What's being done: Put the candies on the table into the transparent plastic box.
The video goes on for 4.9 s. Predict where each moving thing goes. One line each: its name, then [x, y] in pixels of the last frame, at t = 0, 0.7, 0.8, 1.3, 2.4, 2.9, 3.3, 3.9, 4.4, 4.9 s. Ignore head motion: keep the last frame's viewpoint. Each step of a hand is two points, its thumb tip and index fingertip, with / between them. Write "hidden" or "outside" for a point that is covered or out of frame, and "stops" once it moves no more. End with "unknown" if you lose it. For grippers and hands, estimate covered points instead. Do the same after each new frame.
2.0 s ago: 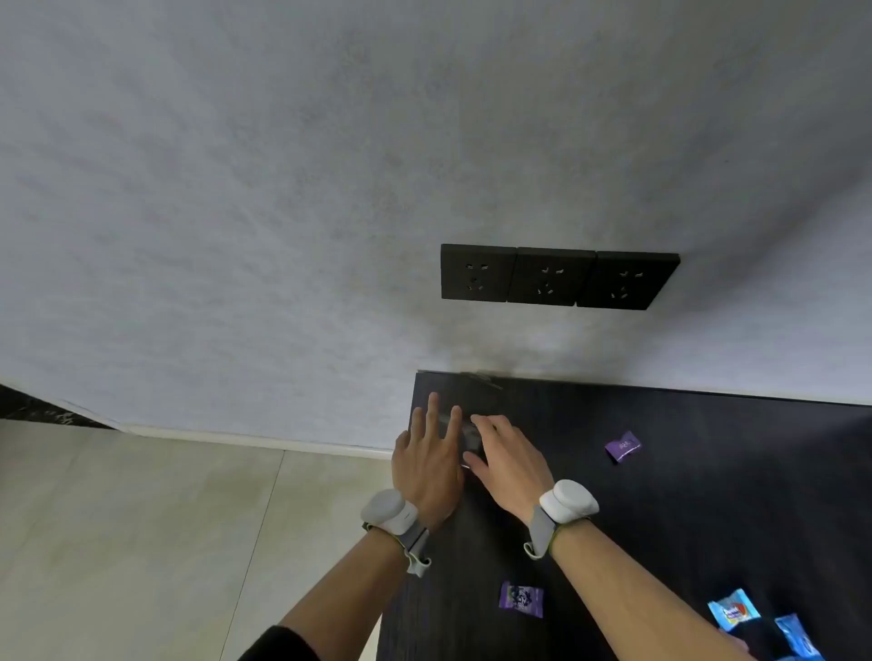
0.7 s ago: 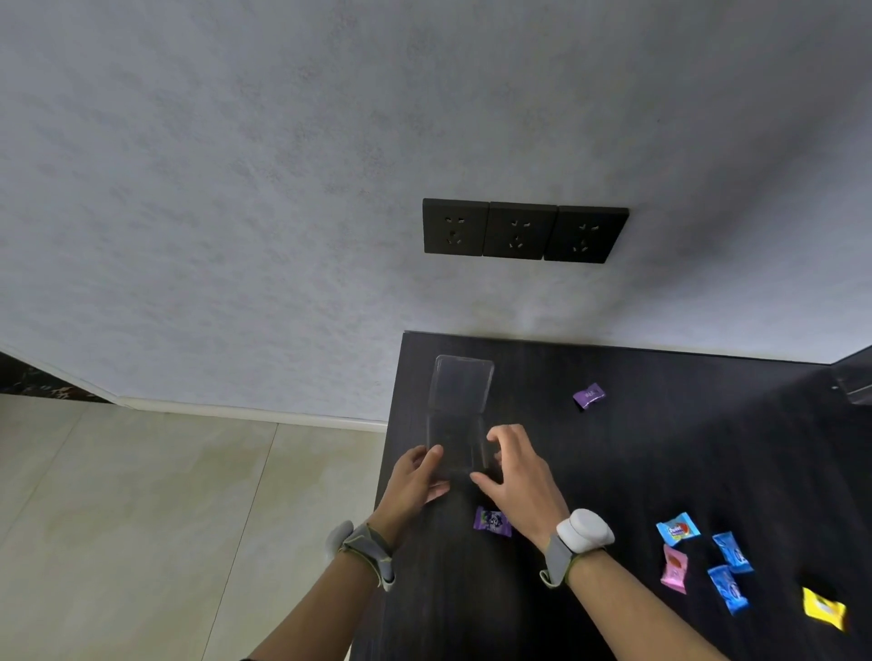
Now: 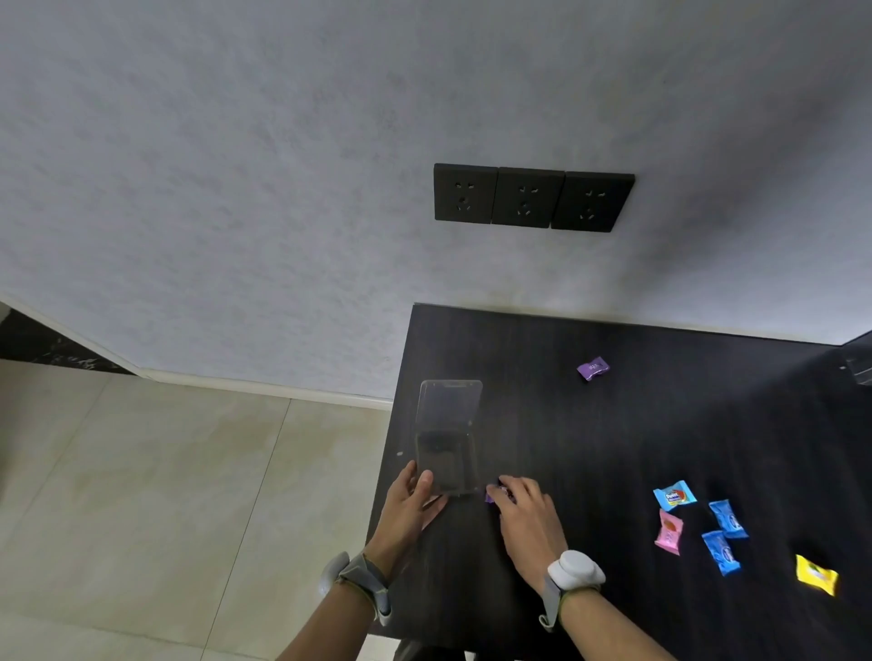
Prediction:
transparent plastic box: [447, 457] [510, 476] [525, 467] [554, 439] [552, 401] [573, 421] [607, 446] [613, 478] [616, 492] [639, 493]
purple candy: [496, 493] [549, 498] [554, 489] [552, 456] [553, 410] [573, 430] [598, 455] [607, 481] [607, 492] [628, 491]
purple candy: [593, 368] [593, 368] [593, 368] [593, 368] [594, 383] [632, 417] [626, 448] [620, 499] [619, 512] [623, 511]
pink candy: [669, 532] [669, 532] [669, 532] [669, 532] [669, 532] [669, 532] [670, 534] [672, 538] [673, 544] [668, 508]
left hand: [428, 474]/[419, 462] [496, 500]/[499, 487] [509, 496]/[516, 486] [532, 459]/[535, 450] [533, 418]/[528, 411] [555, 435]/[549, 428] [583, 458]/[578, 450] [589, 486]/[585, 478] [588, 498]/[587, 491] [613, 500]/[609, 493]
right hand: [506, 520]/[489, 489] [545, 509]/[546, 482] [548, 502]/[548, 475] [576, 448]/[577, 422] [607, 411]/[586, 385] [629, 426]/[637, 408] [633, 456]/[646, 435] [679, 531]/[676, 510] [671, 546]/[681, 531] [671, 512]/[690, 497]

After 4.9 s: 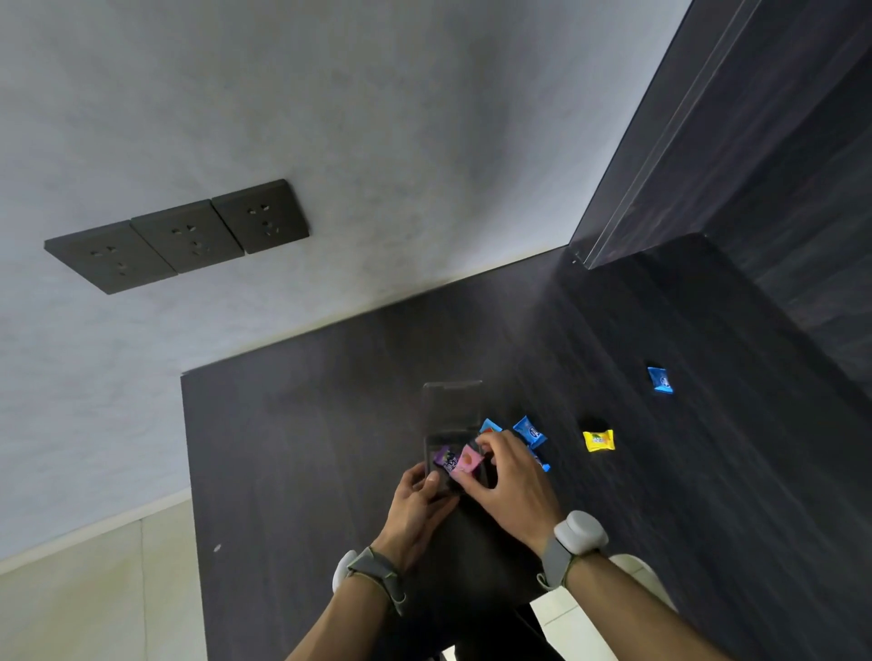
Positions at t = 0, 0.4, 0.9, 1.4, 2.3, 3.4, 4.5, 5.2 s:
transparent plastic box: [455, 454] [440, 459] [440, 460] [461, 457] [478, 450] [488, 450] [493, 463] [539, 477]
purple candy: [444, 458] [433, 459] [432, 462] [451, 456] [465, 445] hidden hidden hidden
purple candy: [450, 476] [454, 472] [454, 473] [472, 471] hidden hidden hidden hidden
pink candy: [469, 461] [425, 472] [427, 475] [444, 468] [461, 462] [473, 459] [476, 488] hidden
light blue candy: [490, 428] [480, 439] [485, 448] [509, 435] [485, 465] hidden [505, 477] [551, 494]
dark blue candy: [529, 432] [529, 432] [529, 432] [527, 432] [525, 431] [498, 453] [483, 470] [525, 484]
left hand: [434, 474]/[434, 467] [421, 477]/[419, 470] [421, 480]/[420, 472] [442, 472]/[441, 466] [458, 464]/[452, 460] [471, 464]/[467, 458] [477, 482]/[469, 467] [518, 492]/[515, 482]
right hand: [464, 468]/[477, 443] [497, 455]/[484, 430] [496, 453]/[489, 440] [515, 440]/[512, 433] [527, 445]/[528, 428] [504, 454]/[514, 449] [536, 470]/[544, 457] [593, 470]/[594, 457]

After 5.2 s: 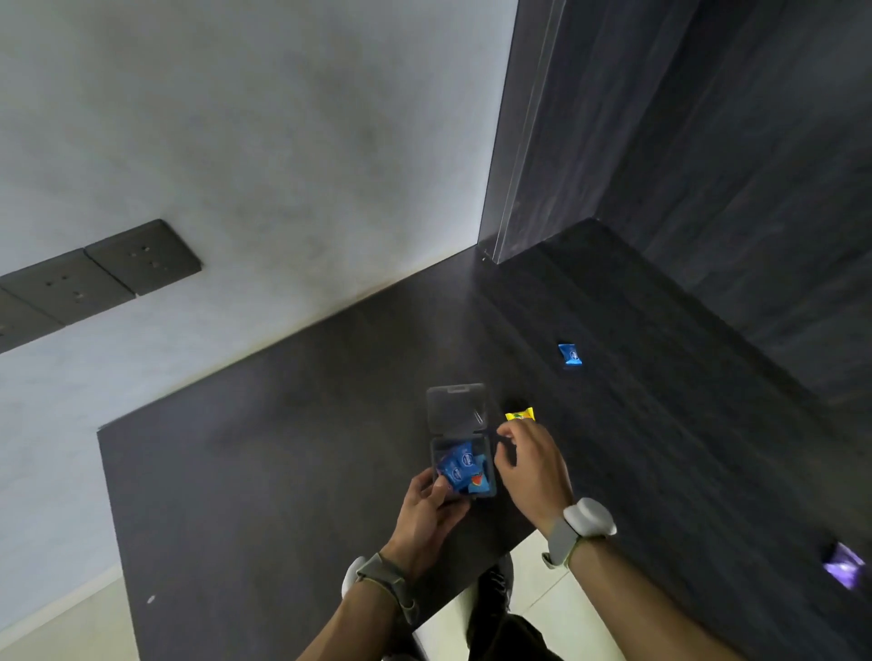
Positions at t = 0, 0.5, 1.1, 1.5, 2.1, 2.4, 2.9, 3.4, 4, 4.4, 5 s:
transparent plastic box: [462, 462] [460, 439] [498, 425] [527, 392] [520, 385] [514, 392] [531, 411] [555, 439] [608, 490] [687, 538] [808, 612]
light blue candy: [478, 477] [480, 450] [517, 437] [526, 421] [539, 398] [532, 405] [550, 427] [574, 457] [630, 516] [711, 569] [835, 643]
dark blue candy: [454, 472] [455, 449] [492, 438] [521, 402] [507, 394] [500, 401] [517, 418] hidden hidden hidden hidden
dark blue candy: [465, 457] [463, 436] [499, 423] [507, 405] [518, 381] [513, 388] [530, 406] [554, 433] [615, 487] [692, 534] [809, 604]
yellow candy: [519, 416] [514, 420] [540, 396] [544, 385] [521, 397] [516, 404] [532, 424] [554, 453] [604, 510] [677, 557] [800, 634]
dark blue candy: [570, 354] [570, 354] [570, 354] [570, 354] [570, 354] [568, 355] [587, 386] [610, 422] [591, 481] [663, 521] [773, 591]
left hand: [442, 480]/[443, 472] [447, 462]/[449, 455] [487, 448]/[482, 440] [519, 411]/[519, 403] [507, 404]/[501, 397] [500, 412]/[493, 403] [515, 431]/[513, 422] [539, 458]/[539, 450] [592, 511]/[590, 497] [663, 556]/[656, 536] [786, 627]/[785, 612]
right hand: [502, 445]/[502, 434] [525, 428]/[509, 404] [540, 414]/[540, 398] [544, 397]/[547, 384] [571, 376]/[565, 349] [569, 388]/[561, 359] [596, 423]/[595, 413] [610, 440]/[620, 432] [665, 526]/[670, 524] [765, 589]/[758, 578] [861, 618]/[856, 580]

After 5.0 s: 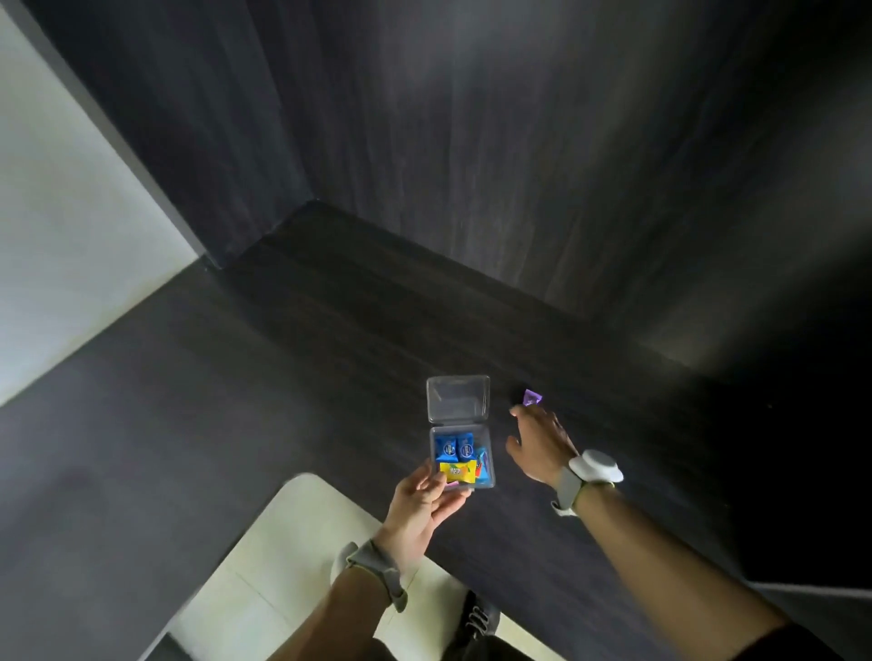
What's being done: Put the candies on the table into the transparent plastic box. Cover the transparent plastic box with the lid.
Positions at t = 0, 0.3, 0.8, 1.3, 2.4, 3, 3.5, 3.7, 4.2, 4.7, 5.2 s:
transparent plastic box: [462, 452] [468, 462] [473, 471] [505, 492] [592, 563] [617, 577] [617, 579] [617, 579] [616, 575] [625, 580] [635, 590]
light blue candy: [482, 466] [487, 474] [492, 483] [523, 513] [611, 593] [640, 608] hidden hidden hidden [642, 612] [655, 624]
dark blue candy: [466, 446] [472, 455] [478, 466] [510, 484] hidden hidden hidden hidden hidden hidden hidden
yellow candy: [458, 472] [466, 481] [469, 489] [497, 508] [582, 585] [609, 601] [610, 604] [612, 605] [608, 601] [611, 602] [623, 611]
dark blue candy: [446, 448] [453, 458] [460, 466] [490, 481] [576, 553] [601, 568] [603, 572] [605, 573] [600, 565] [603, 572] [616, 584]
purple candy: [531, 398] [519, 412] [527, 441] [538, 479] [590, 559] [614, 570] [613, 570] [615, 569] [609, 570] [612, 573] [622, 580]
purple candy: [688, 626] [688, 626] [688, 626] [688, 626] hidden [684, 627] [658, 579] [641, 589] [634, 574] [640, 581] [655, 593]
left hand: [443, 472]/[452, 461] [451, 480]/[458, 466] [459, 492]/[465, 477] [487, 508]/[481, 490] [571, 590]/[564, 560] [599, 604]/[596, 576] [603, 600]/[595, 575] [605, 602]/[598, 575] [598, 597]/[589, 568] [590, 535]/[579, 496] [614, 515]/[615, 515]
right hand: [513, 438]/[515, 411] [524, 426]/[518, 394] [539, 448]/[532, 439] [528, 486]/[531, 471] [676, 615]/[668, 574] [697, 635]/[690, 622] [655, 576]/[659, 575] [638, 586]/[645, 580] [639, 606]/[637, 600] [667, 547]/[684, 519] [683, 539]/[690, 517]

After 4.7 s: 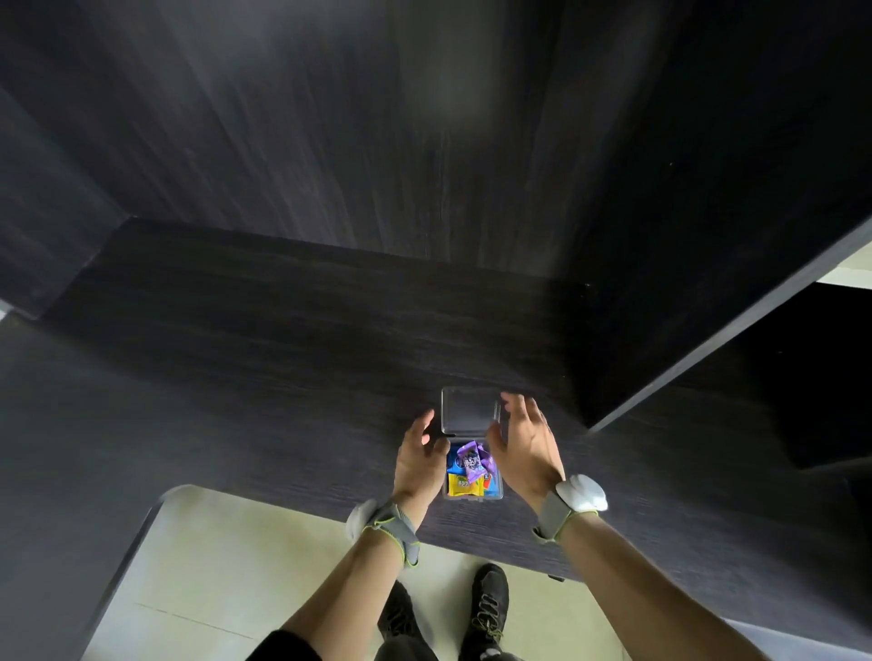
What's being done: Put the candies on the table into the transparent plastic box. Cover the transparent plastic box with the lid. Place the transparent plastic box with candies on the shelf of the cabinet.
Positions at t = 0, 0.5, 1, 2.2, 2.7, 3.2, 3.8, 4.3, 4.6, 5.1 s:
transparent plastic box: [473, 463] [473, 466] [473, 468] [472, 469] [477, 456] [490, 394] [548, 372] [816, 431] outside outside
left hand: [441, 438]/[430, 411] [448, 413]/[451, 413] [452, 462]/[442, 444] [445, 492]/[443, 474] [453, 478]/[453, 462] [460, 413]/[462, 395] [494, 391]/[496, 362] [786, 509]/[766, 416] outside outside
right hand: [495, 423]/[505, 396] [494, 410]/[502, 390] [494, 453]/[501, 433] [496, 482]/[499, 453] [488, 489]/[494, 439] [512, 422]/[508, 381] [580, 408]/[590, 344] [864, 494]/outside outside outside

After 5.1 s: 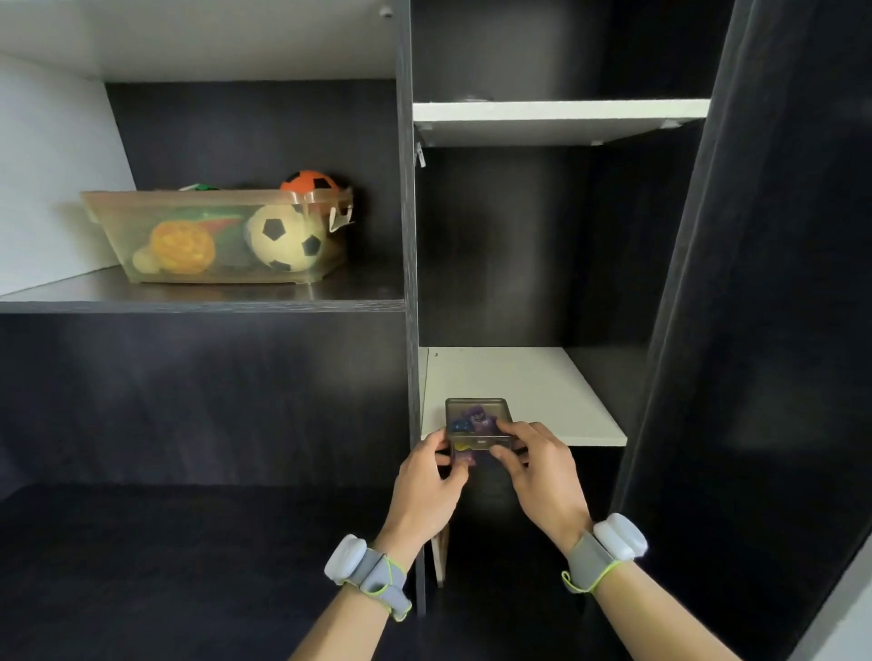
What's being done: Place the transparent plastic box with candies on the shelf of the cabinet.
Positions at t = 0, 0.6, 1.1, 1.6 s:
transparent plastic box: [480, 431] [475, 403] [466, 378] [456, 361]
left hand: [466, 457]/[459, 427] [473, 438]/[456, 402] [480, 447]/[460, 409] [480, 414]/[462, 392]
right hand: [495, 448]/[498, 421] [492, 415]/[492, 392] [480, 390]/[481, 374] [469, 368]/[470, 359]

